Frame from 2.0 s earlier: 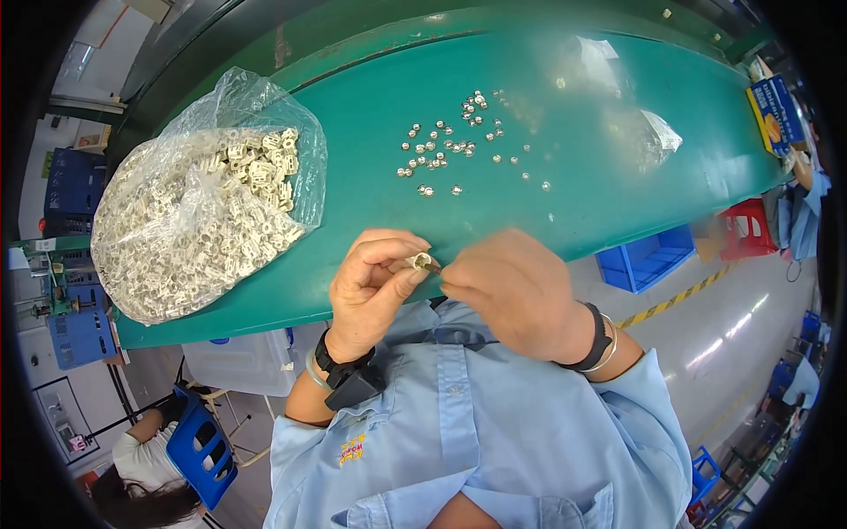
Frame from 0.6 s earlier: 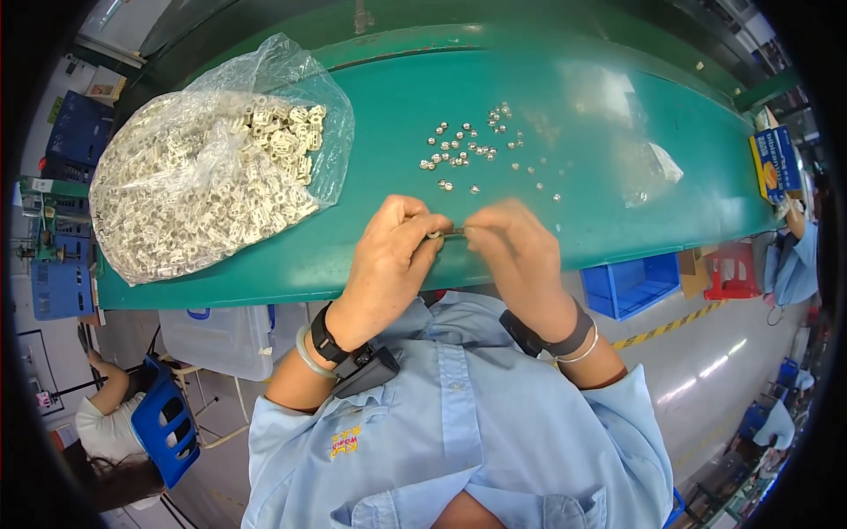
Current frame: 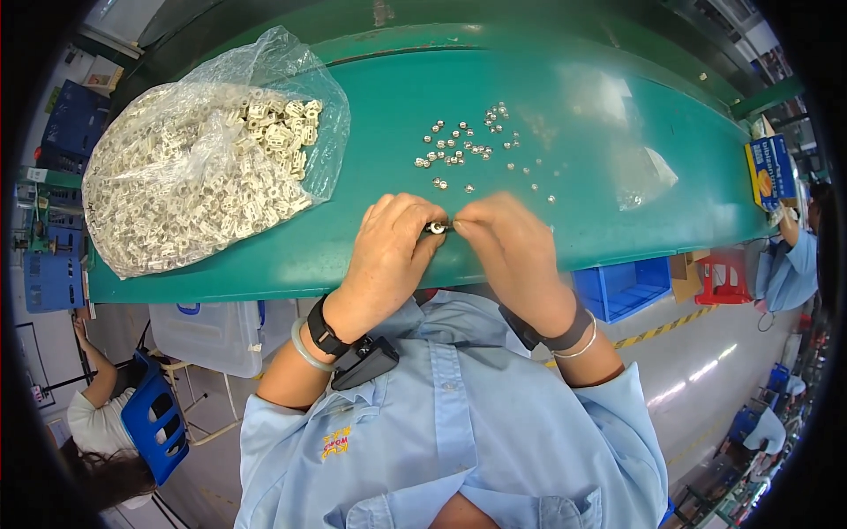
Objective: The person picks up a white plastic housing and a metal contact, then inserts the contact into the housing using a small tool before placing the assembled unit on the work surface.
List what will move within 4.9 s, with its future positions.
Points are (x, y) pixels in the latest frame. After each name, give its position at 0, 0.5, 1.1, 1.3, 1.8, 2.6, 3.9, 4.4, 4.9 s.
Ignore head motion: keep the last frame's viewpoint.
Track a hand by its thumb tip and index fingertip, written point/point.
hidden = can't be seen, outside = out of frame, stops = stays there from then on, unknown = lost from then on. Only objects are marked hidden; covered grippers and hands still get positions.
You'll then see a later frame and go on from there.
white plastic housing: (435, 227) (412, 233) (419, 253) (421, 257) (426, 255) (429, 259) (403, 244) (412, 223) (422, 229)
thin dark insertion tool: (449, 227) (461, 240) (440, 260) (435, 263) (443, 258) (450, 267) (433, 255) (441, 237) (443, 234)
left hand: (434, 237)/(436, 215) (391, 230)/(419, 212) (398, 245)/(432, 232) (398, 251)/(432, 237) (407, 247)/(436, 234) (423, 267)/(436, 244) (374, 240)/(413, 223) (415, 236)/(416, 212) (422, 238)/(432, 214)
right hand: (467, 225)/(469, 216) (483, 244)/(492, 231) (459, 271)/(460, 259) (449, 277)/(448, 261) (461, 281)/(455, 262) (461, 279)/(457, 263) (461, 268)/(462, 255) (461, 250)/(468, 241) (467, 248)/(468, 235)

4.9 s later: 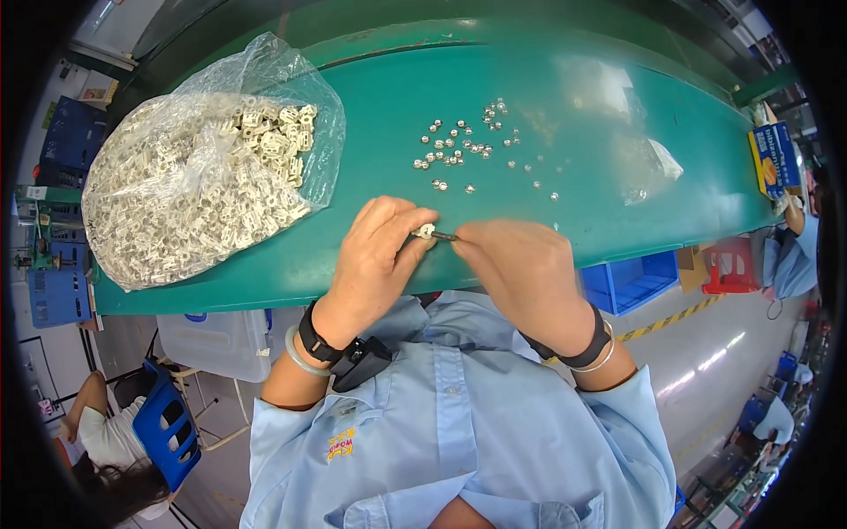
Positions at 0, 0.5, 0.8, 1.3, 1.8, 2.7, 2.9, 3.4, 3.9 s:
white plastic housing: (423, 231) (431, 242) (410, 214) (363, 201) (359, 225) (368, 232) (370, 233) (368, 229) (357, 240)
thin dark insertion tool: (445, 237) (458, 227) (467, 221) (472, 227) (472, 193) (477, 224) (478, 223) (469, 226) (427, 241)
left hand: (423, 241)/(432, 217) (428, 244)/(440, 220) (416, 228)/(414, 205) (353, 200)/(362, 190) (335, 226)/(358, 206) (350, 240)/(369, 215) (355, 239)/(370, 206) (348, 233)/(366, 207) (340, 249)/(360, 219)
right hand: (469, 250)/(470, 237) (452, 249)/(459, 247) (489, 239)/(492, 229) (491, 236)/(489, 226) (483, 222)/(482, 206) (486, 225)/(489, 214) (487, 224)/(491, 215) (482, 230)/(482, 222) (441, 240)/(445, 234)

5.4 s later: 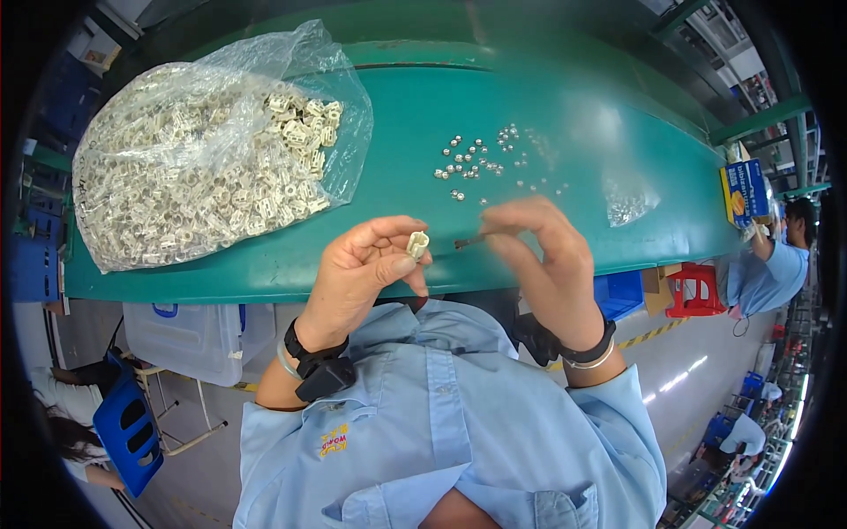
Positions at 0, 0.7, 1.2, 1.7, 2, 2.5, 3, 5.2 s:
white plastic housing: (417, 245) (435, 244) (435, 246) (434, 247) (435, 247) (438, 248) (416, 240) (442, 243)
thin dark insertion tool: (470, 241) (461, 241) (453, 240) (451, 241) (458, 242) (466, 243) (473, 243) hidden
small round metal contact: hidden hidden (442, 243) (441, 246) (435, 244) (427, 241) (419, 239) (450, 242)
left hand: (407, 259)/(419, 226) (431, 263)/(440, 226) unknown
right hand: (493, 242)/(489, 218) (480, 241)/(473, 217) (471, 245)/(463, 221) (464, 250)/(459, 229) (468, 254)/(455, 232) (475, 256)/(459, 234) (477, 240)/(465, 224) unknown

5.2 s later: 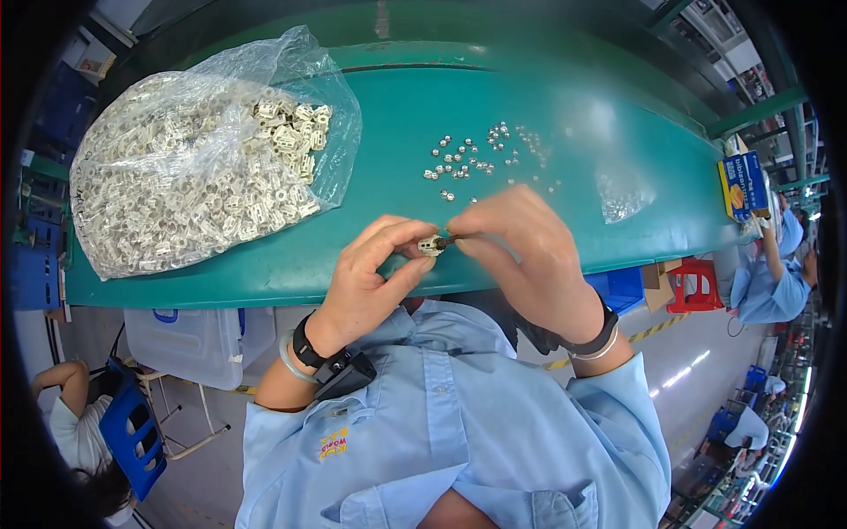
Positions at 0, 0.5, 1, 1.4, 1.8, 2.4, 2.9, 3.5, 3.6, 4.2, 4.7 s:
white plastic housing: (431, 245) (431, 246) (425, 254) (423, 207) (428, 5) hidden hidden (477, 22) hidden hidden hidden
white plastic housing: hidden hidden hidden hidden hidden hidden hidden (341, 159) (366, 204) (407, 245) (376, 229)
thin dark insertion tool: hidden (447, 240) (435, 250) (487, 229) (467, 249) (467, 252) (468, 249) (476, 233) (476, 226) (458, 195) (455, 192)
small round metal contact: (439, 243) (437, 244) (429, 223) (422, 208) hidden hidden hidden hidden hidden hidden hidden
left hand: (426, 262)/(432, 229) (426, 263)/(430, 229) (422, 265)/(425, 232) (421, 221)/(422, 187) (417, 19)/(413, 7) (432, 12)/outside (312, 140)/(317, 128) (345, 176)/(345, 156) (367, 214)/(370, 194) (410, 260)/(409, 234) (383, 241)/(388, 217)

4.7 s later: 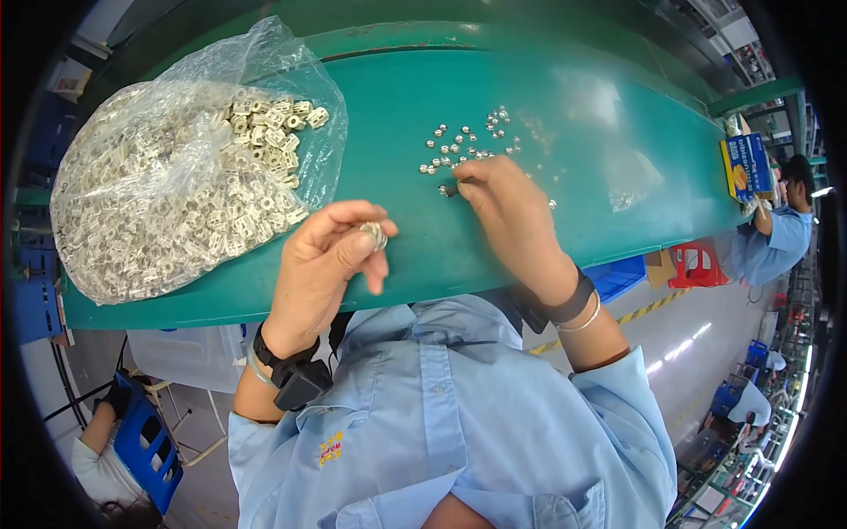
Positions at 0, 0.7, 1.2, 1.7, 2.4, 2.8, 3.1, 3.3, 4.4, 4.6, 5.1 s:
white plastic housing: (373, 237) (404, 225) (450, 253) (445, 248) (465, 265) (463, 268) (456, 265) (445, 255) (442, 240) stops
thin dark insertion tool: (457, 188) (483, 198) (471, 215) (492, 215) (485, 218) (494, 227) (487, 224) (486, 225) (481, 244) (478, 241) (472, 245)
small round metal contact: (449, 192) (474, 198) (463, 219) (462, 219) (470, 224) (473, 226) (477, 229) (477, 228) hidden hidden (458, 245)
small round metal contact: (442, 190) (467, 195) (465, 210) (463, 223) stops
left hand: (382, 250)/(385, 222) (414, 247)/(411, 212) (443, 265)/(456, 243) (443, 263)/(453, 235) (460, 276)/(474, 250) (460, 284)/(473, 258) (453, 280)/(468, 253) (442, 273)/(454, 246) (446, 257)/(447, 225) stops
right hand: (471, 190)/(464, 174) (505, 202)/(504, 181) (485, 214)/(483, 199) (509, 213)/(507, 197) (496, 224)/(493, 207) (510, 226)/(510, 212) (499, 224)/(503, 210) (497, 224)/(500, 210) (504, 247)/(509, 229) (495, 246)/(497, 229) (487, 248)/(486, 234)

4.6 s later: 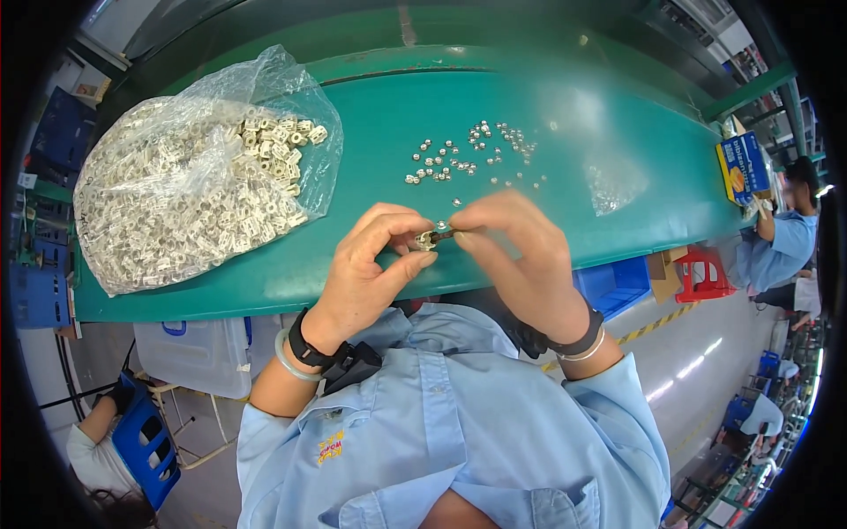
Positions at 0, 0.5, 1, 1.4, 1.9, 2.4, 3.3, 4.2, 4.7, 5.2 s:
white plastic housing: (423, 242) (426, 243) (426, 243) (426, 242) (424, 245) (424, 244) (405, 17) (443, 24) hidden hidden
white plastic housing: hidden hidden hidden hidden hidden hidden hidden hidden (333, 195) (365, 222)
thin dark insertion tool: (445, 234) (440, 238) (436, 240) (435, 240) (434, 243) (437, 240) (456, 248) (466, 236) (494, 208) (544, 211)
left hand: (428, 257)/(428, 226) (428, 258)/(429, 228) (429, 259)/(428, 228) (428, 257)/(425, 226) (426, 258)/(425, 227) (426, 260)/(425, 230) (404, 24)/(400, 16) (320, 139)/(330, 123) (326, 196)/(337, 178) (353, 222)/(366, 208)
right hand: (462, 240)/(460, 222) (456, 243)/(451, 227) (450, 246)/(443, 233) (449, 246)/(445, 232) (442, 247)/(439, 234) (456, 253)/(452, 239) (463, 256)/(463, 246) (483, 238)/(485, 227) (508, 211)/(511, 198) (559, 216)/(563, 200)

